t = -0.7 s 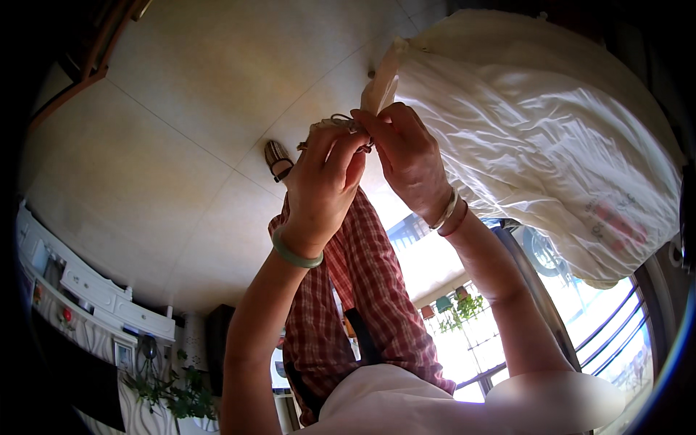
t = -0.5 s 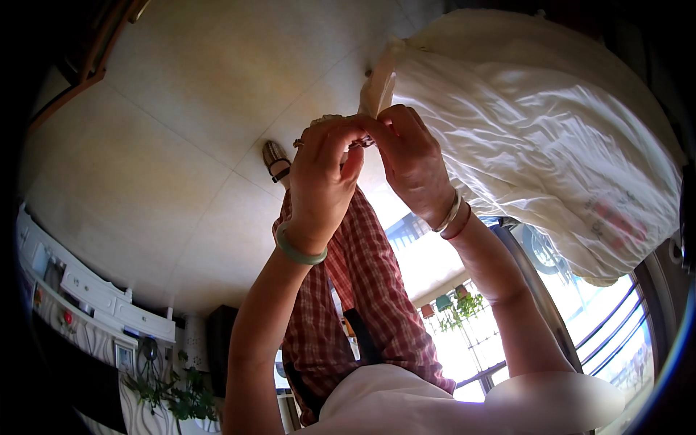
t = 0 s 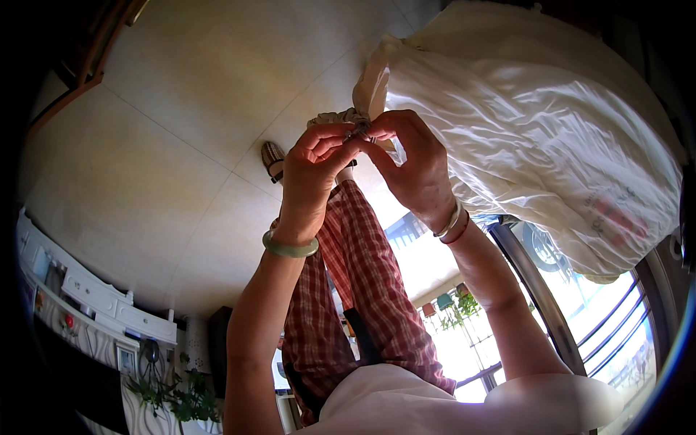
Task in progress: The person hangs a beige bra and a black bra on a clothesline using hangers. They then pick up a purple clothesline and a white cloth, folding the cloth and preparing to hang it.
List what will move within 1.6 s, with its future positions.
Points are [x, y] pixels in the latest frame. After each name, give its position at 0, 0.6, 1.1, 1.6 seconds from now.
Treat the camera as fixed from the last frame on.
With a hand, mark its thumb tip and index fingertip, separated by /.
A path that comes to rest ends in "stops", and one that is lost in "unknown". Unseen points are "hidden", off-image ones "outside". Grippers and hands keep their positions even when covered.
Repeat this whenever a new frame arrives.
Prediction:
white cloth with metal hooks: [520, 130] [524, 135] [524, 134] [535, 144]
left hand: [355, 143]/[351, 128] [366, 149]/[367, 134] [357, 112]/[348, 104] [289, 187]/[294, 176]
right hand: [370, 143]/[376, 131] [376, 182]/[384, 174] [375, 145]/[378, 142] [387, 120]/[382, 122]

